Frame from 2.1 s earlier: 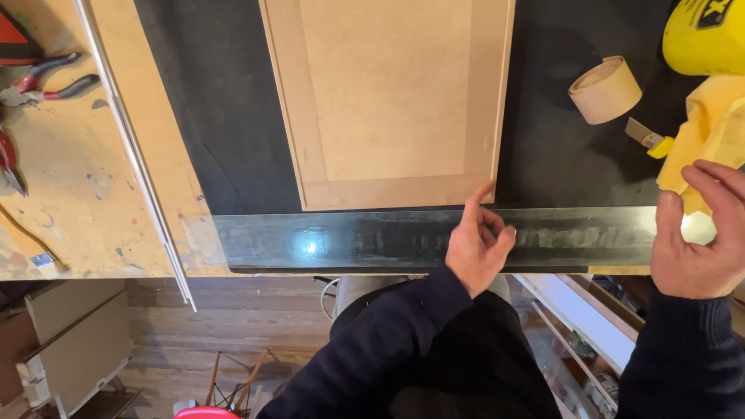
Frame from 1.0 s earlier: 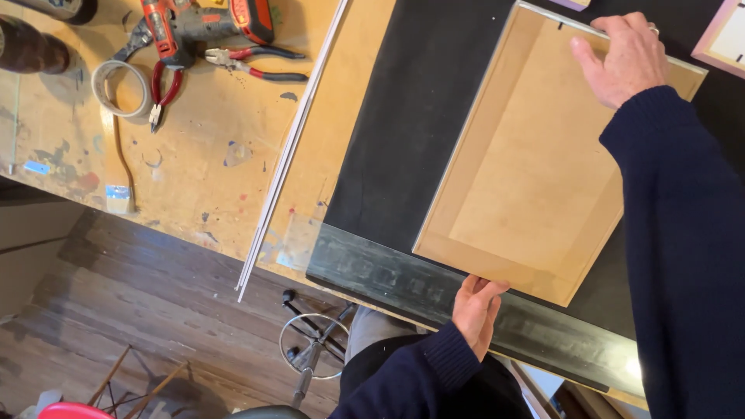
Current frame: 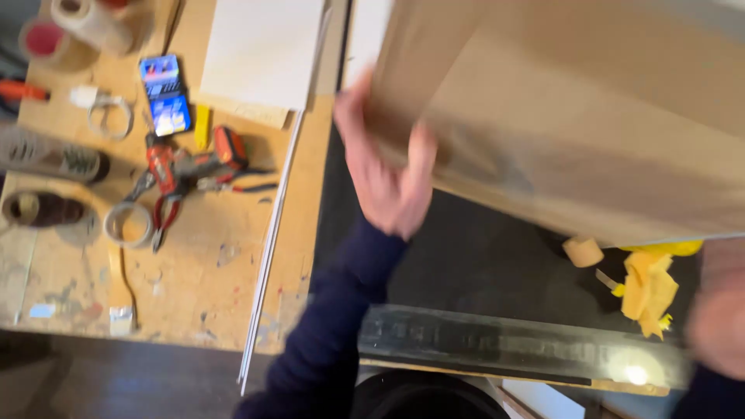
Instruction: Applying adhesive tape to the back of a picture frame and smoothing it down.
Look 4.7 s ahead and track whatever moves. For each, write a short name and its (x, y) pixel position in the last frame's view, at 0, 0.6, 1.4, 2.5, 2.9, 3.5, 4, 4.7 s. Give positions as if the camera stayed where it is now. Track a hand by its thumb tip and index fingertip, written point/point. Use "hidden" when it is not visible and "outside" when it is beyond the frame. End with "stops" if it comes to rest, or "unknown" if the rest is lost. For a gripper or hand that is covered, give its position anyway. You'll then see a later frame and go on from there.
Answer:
picture frame with brown backing: (570, 105) (522, 225) (506, 217) (379, 281) stops
roll of brown paper tape: (583, 251) (583, 251) (583, 251) (583, 251) (583, 251) (624, 264) (594, 325) (443, 385)
left hand: (432, 133)/(382, 84) (522, 143)/(519, 131) (504, 142)/(502, 136) (382, 281)/(370, 258) (442, 298)/(423, 266) (640, 285)/(637, 257) (608, 345)/(593, 314) (409, 381)/(417, 354)

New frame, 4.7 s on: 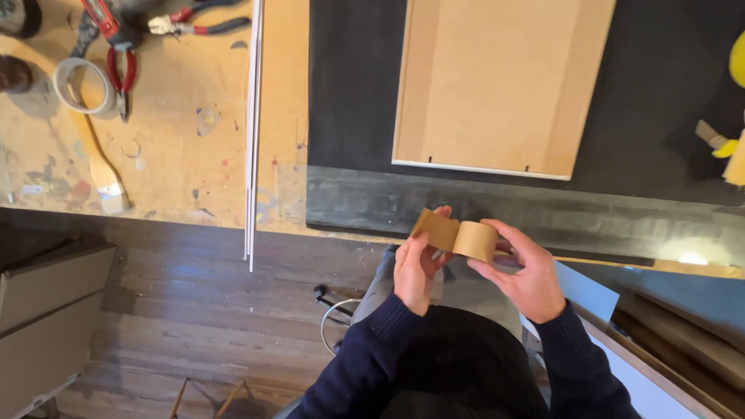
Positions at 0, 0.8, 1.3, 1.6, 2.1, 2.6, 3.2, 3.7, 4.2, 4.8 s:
roll of brown paper tape: (475, 241) (457, 158) (463, 153) (487, 156) (486, 156) (478, 157) (482, 158) stops
left hand: (433, 236)/(443, 209) (387, 156)/(390, 147) (391, 154)/(388, 137) (393, 158)/(392, 139) (390, 160)/(394, 139) stops
right hand: (474, 265)/(485, 223) (442, 173)/(454, 126) (449, 168)/(461, 127) (478, 162)/(482, 133) (473, 172)/(477, 130) (467, 171)/(477, 126) (469, 173)/(478, 129) (471, 172)/(480, 132) stops

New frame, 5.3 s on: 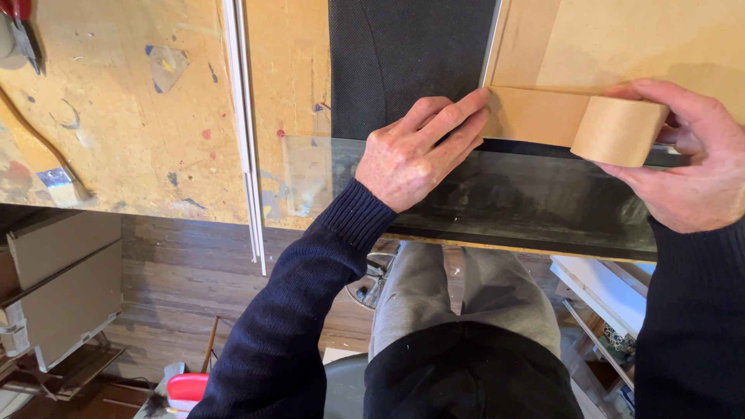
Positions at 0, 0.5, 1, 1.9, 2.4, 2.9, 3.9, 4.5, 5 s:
roll of brown paper tape: (619, 132) (619, 133) (619, 138) outside outside outside outside outside outside
left hand: (470, 136)/(481, 111) (470, 142)/(482, 114) (461, 143)/(483, 116) (486, 134)/(497, 111) (499, 131)/(516, 116) (497, 130)/(514, 112) (490, 129)/(509, 112) (552, 155)/(547, 130) outside
right hand: (594, 155)/(644, 87) (593, 154)/(646, 87) (597, 158)/(631, 95) (710, 172)/outside outside outside outside outside outside

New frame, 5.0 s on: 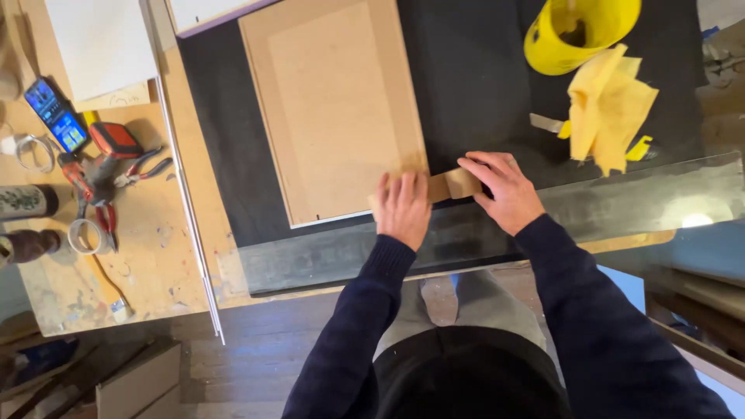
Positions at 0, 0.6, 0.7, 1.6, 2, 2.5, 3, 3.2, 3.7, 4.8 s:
roll of brown paper tape: (462, 183) (502, 131) (499, 120) (533, 93) stops
left hand: (428, 201)/(422, 170) (471, 208)/(465, 199) (480, 214)/(478, 206) (520, 169)/(507, 156) (517, 148)/(508, 135) (515, 147)/(502, 136) (508, 145)/(495, 137) (505, 144)/(493, 137) (517, 143)/(512, 139) (516, 151)/(512, 144)
right hand: (475, 193)/(462, 158) (495, 138)/(484, 113) (498, 131)/(489, 108) (533, 165)/(533, 146) (535, 148)/(533, 135) (532, 143)/(538, 127) (529, 142)/(539, 129) (530, 144)/(538, 133) (534, 143)/(537, 126) (534, 150)/(537, 140)

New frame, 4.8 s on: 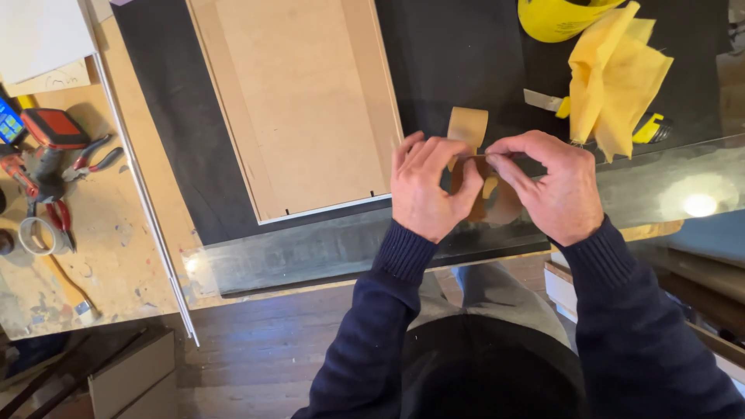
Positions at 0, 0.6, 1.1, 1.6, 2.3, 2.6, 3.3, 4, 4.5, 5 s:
yellow cloth: (615, 81) (615, 81) (615, 81) (615, 81) (615, 81) (615, 81) (615, 81) (656, 31) (604, 61) (604, 61)
yellow and black utility knife: (563, 107) (563, 107) (563, 107) (563, 107) (563, 107) (563, 107) (563, 107) (563, 107) (555, 121) (509, 193)
left hand: (472, 161)/(466, 154) (440, 161)/(436, 156) (468, 173)/(462, 168) (460, 169)/(458, 164) (467, 168)/(465, 153) (451, 173)/(449, 160) (446, 173)/(444, 166) (430, 179)/(433, 166) (431, 178)/(432, 159) (433, 179)/(429, 154)
right hand: (491, 159)/(494, 148) (484, 165)/(485, 154) (479, 168)/(485, 159) (509, 158)/(512, 143) (480, 172)/(484, 158) (483, 173)/(485, 162) (506, 164)/(513, 158) (671, 73)/(674, 43) (559, 144)/(568, 116) (534, 209)/(526, 178)

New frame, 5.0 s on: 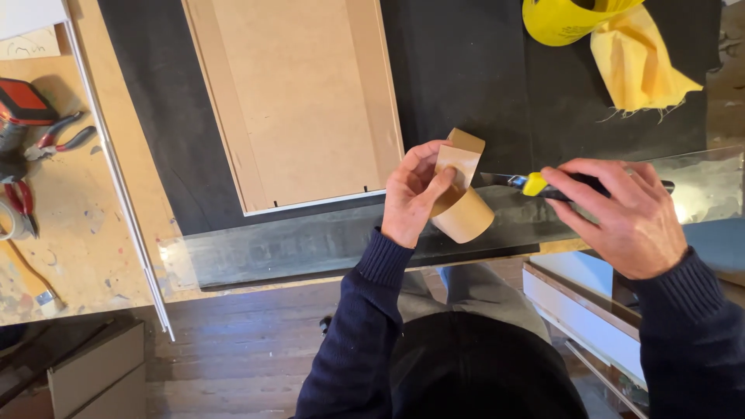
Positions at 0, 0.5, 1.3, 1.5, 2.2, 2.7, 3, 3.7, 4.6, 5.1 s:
curled strip of brown tape: hidden hidden hidden hidden hidden hidden hidden hidden (478, 210) (427, 264)
yellow and black utility knife: (573, 185) (543, 164) (553, 149) (558, 148) (565, 155) (571, 154) (562, 154) (577, 150) (602, 129) (574, 130)
left hand: (450, 172)/(448, 146) (471, 173)/(463, 143) (473, 174)/(469, 148) (473, 175)/(469, 149) (472, 178)/(467, 155) (472, 179)/(468, 159) (474, 180)/(470, 161) (473, 183)/(467, 159) (473, 186)/(470, 160) (417, 238)/(414, 185)
right hand: (555, 206)/(551, 174) (531, 181)/(523, 151) (544, 176)/(537, 143) (545, 177)/(539, 143) (553, 180)/(546, 150) (557, 180)/(550, 149) (551, 180)/(534, 149) (562, 178)/(547, 146) (578, 152)/(579, 119) (512, 169)/(505, 142)

